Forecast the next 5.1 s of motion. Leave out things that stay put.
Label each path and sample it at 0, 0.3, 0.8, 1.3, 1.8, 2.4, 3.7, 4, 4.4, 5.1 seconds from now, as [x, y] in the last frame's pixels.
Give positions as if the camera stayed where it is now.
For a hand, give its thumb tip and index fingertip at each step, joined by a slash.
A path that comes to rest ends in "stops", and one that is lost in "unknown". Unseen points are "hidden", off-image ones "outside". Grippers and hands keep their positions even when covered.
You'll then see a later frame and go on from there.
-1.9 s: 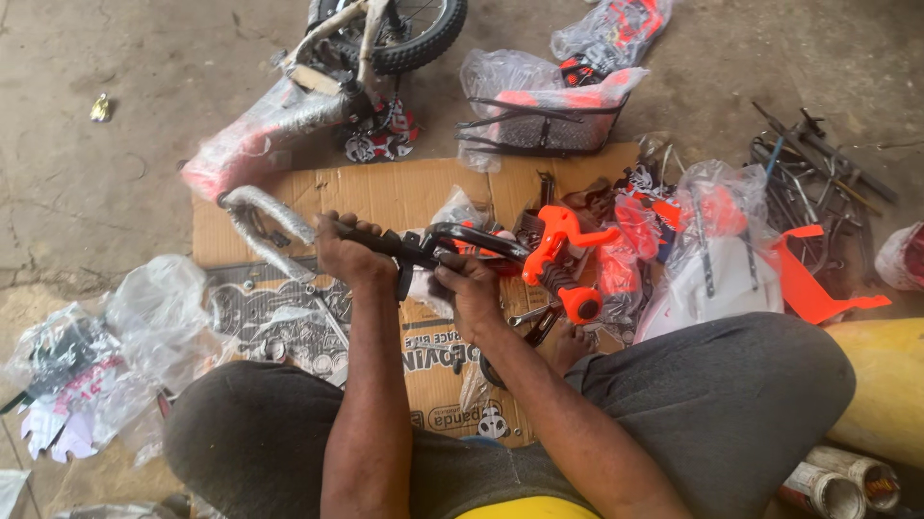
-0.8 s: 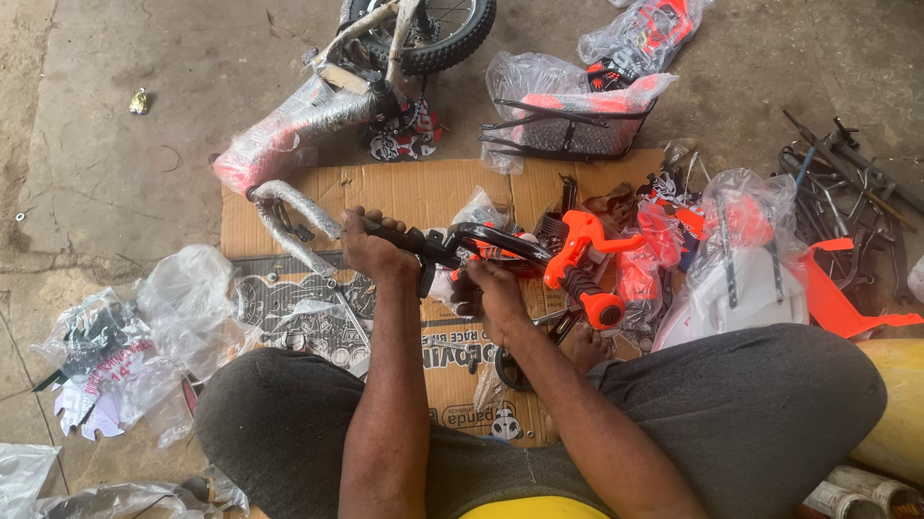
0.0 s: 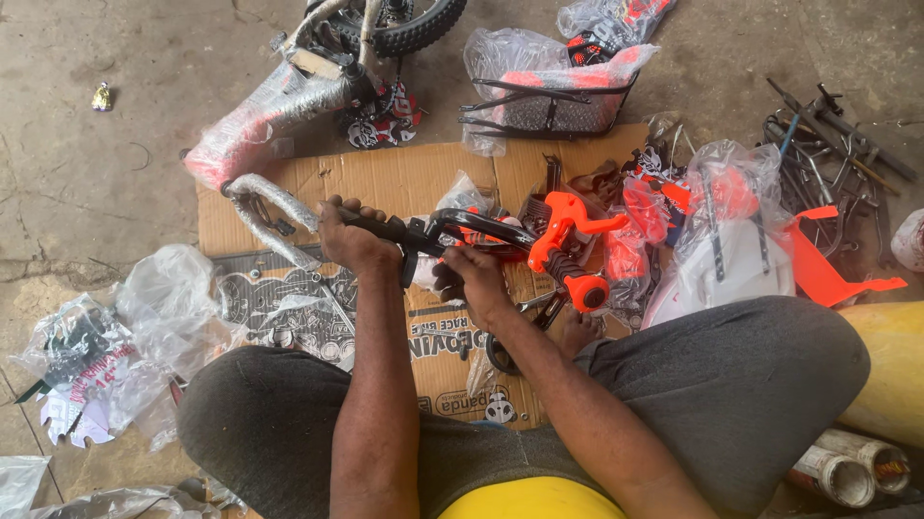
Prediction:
black handlebar with orange brake levers and stem: [484, 226] [483, 220] [475, 217] [470, 218] [471, 219] [497, 240] [511, 202] [487, 198] stops
long steel stem bolt: hidden hidden hidden [430, 253] [430, 252] hidden hidden [871, 217] [781, 225] [657, 235]
left hand: [320, 205]/[337, 196] [314, 197]/[332, 188] [307, 199]/[324, 189] [299, 203]/[319, 193] [302, 201]/[318, 195] [339, 195]/[359, 196] [514, 142]/[520, 149] [714, 185]/[714, 192] [712, 219]/[710, 224] [676, 267]/[668, 276]
right hand: [446, 252]/[443, 247] [452, 245]/[449, 246] [450, 242]/[442, 248] [443, 253]/[437, 246] [436, 256]/[437, 242] [456, 271]/[455, 257] outside [828, 245]/[832, 233] [753, 279]/[747, 275] [820, 386]/[824, 381]

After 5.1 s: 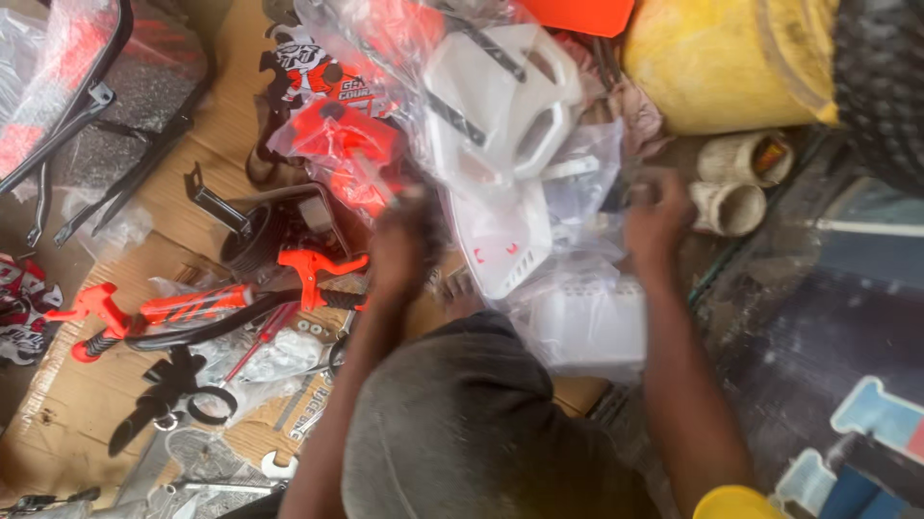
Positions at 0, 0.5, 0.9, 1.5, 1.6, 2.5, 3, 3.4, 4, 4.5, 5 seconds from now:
long steel stem bolt: [375, 182] [207, 304] [163, 406] [136, 428] [134, 428] [114, 396] [132, 413] [132, 412] [130, 411] [126, 407] [136, 400]
yellowish oil bottle with red nozzle: hidden [648, 168] [144, 229] outside outside outside outside outside outside outside outside
left hand: [422, 198]/[426, 210] [225, 329]/[249, 326] [200, 435]/[214, 420] [164, 465]/[177, 444] [164, 464]/[176, 445] [154, 422]/[146, 408] [161, 430]/[142, 424] [158, 428]/[139, 421] [159, 426]/[139, 418] [149, 430]/[124, 409] [164, 423]/[134, 406]
right hand: [639, 185]/[641, 175] [636, 178]/[648, 163] [185, 242]/[186, 206] outside outside outside outside outside outside outside outside

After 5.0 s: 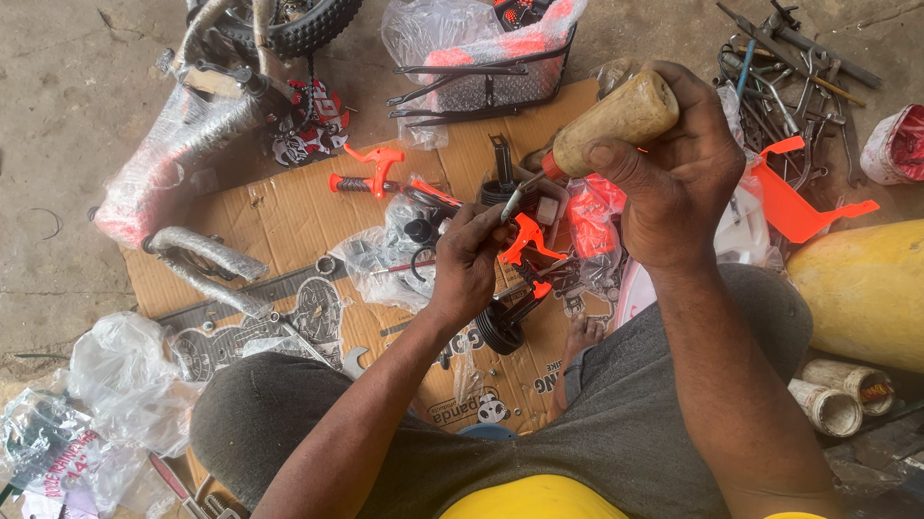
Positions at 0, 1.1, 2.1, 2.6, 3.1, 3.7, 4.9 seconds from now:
long steel stem bolt: [511, 206] [512, 213] [732, 190] [633, 204] [553, 122] [464, 166] [500, 250]
yellowish oil bottle with red nozzle: [614, 124] [610, 129] outside [831, 421] hidden hidden hidden
left hand: [498, 232]/[512, 207] [512, 236]/[502, 226] [721, 205]/[724, 203] [623, 221]/[619, 229] [557, 144]/[575, 130] [459, 192]/[451, 172] [368, 216]/[363, 202]
right hand: [601, 152]/[644, 81] [588, 153]/[635, 85] outside/[922, 199] [865, 432]/[845, 407] [585, 201]/[603, 173] [487, 208]/[491, 201] [495, 238]/[492, 219]

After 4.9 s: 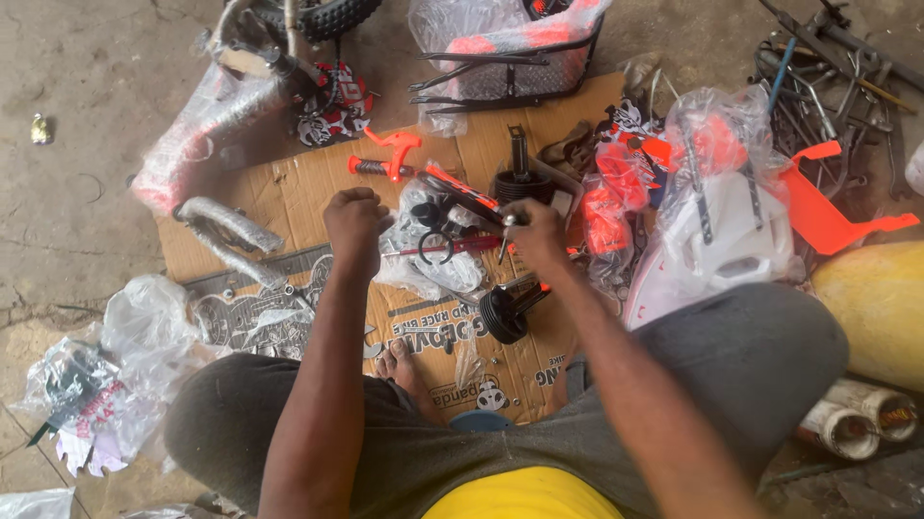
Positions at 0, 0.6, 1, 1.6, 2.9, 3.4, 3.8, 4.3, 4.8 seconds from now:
black handlebar with orange brake levers and stem: [465, 199] [465, 199] [462, 200] [456, 194] [471, 169] [500, 207] [474, 245] [466, 246] [466, 237]
long steel stem bolt: [505, 238] [486, 249] [475, 256] [448, 226] [458, 214] hidden hidden hidden hidden
left hand: [378, 196]/[374, 182] [378, 204]/[376, 193] [387, 203]/[381, 189] [449, 213]/[417, 203] [463, 98]/[445, 116] [474, 153]/[458, 176] [438, 179]/[434, 202] [362, 190]/[351, 178] [379, 172]/[379, 158]
right hand: [501, 226]/[499, 207] [501, 236]/[492, 239] [504, 235]/[495, 230] [466, 217]/[456, 216] [460, 215]/[451, 212] [488, 200]/[472, 201] [473, 233]/[458, 233] [462, 236]/[451, 239] [455, 229]/[444, 232]

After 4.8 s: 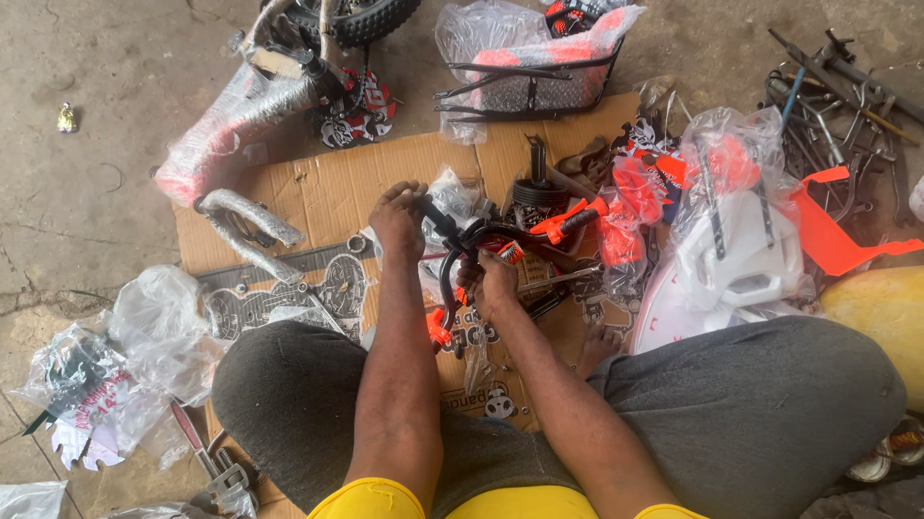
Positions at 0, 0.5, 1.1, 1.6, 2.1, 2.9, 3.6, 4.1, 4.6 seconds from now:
left hand: [408, 168]/[409, 156] [400, 158]/[406, 157] [390, 160]/[396, 156] [396, 154]/[398, 147] [389, 159]/[400, 150] [369, 158]/[408, 157] [389, 152]/[409, 151] [380, 159]/[401, 157] [383, 161]/[406, 153]
right hand: [477, 230]/[466, 232] [474, 235]/[465, 224] [467, 238]/[470, 228] [468, 237]/[470, 231] [469, 231]/[466, 233] [480, 237]/[466, 252] [469, 243]/[473, 237] stops

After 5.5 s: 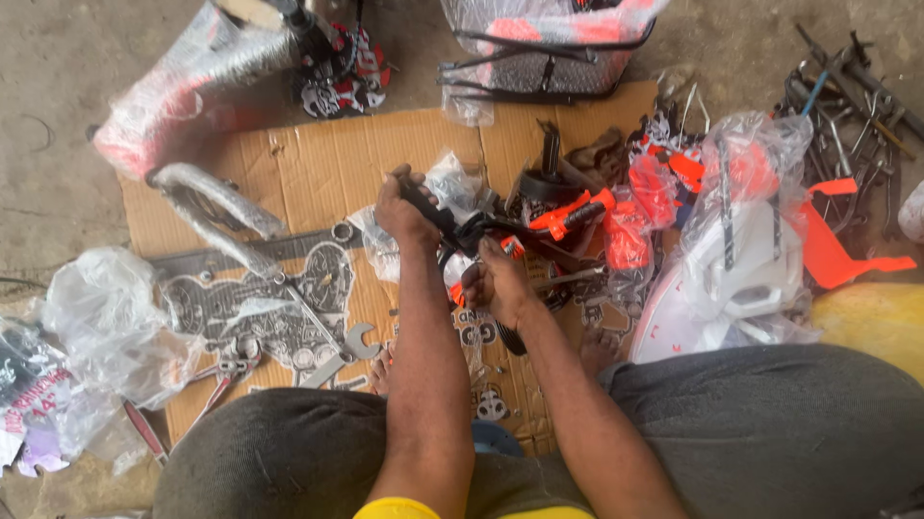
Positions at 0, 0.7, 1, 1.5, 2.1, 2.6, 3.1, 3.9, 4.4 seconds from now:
left hand: [376, 155]/[403, 141] [377, 156]/[403, 141] [375, 159]/[404, 143] [375, 161]/[401, 147] [378, 159]/[399, 148] [391, 161]/[408, 159] [376, 154]/[404, 164] [369, 157]/[408, 154] [382, 152]/[416, 160]
right hand: [477, 240]/[472, 232] [472, 238]/[465, 241] [480, 229]/[484, 215] [478, 230]/[471, 226] [482, 225]/[488, 214] [475, 239]/[463, 244] [482, 235]/[467, 250] [481, 230]/[464, 251] [475, 227]/[458, 242]

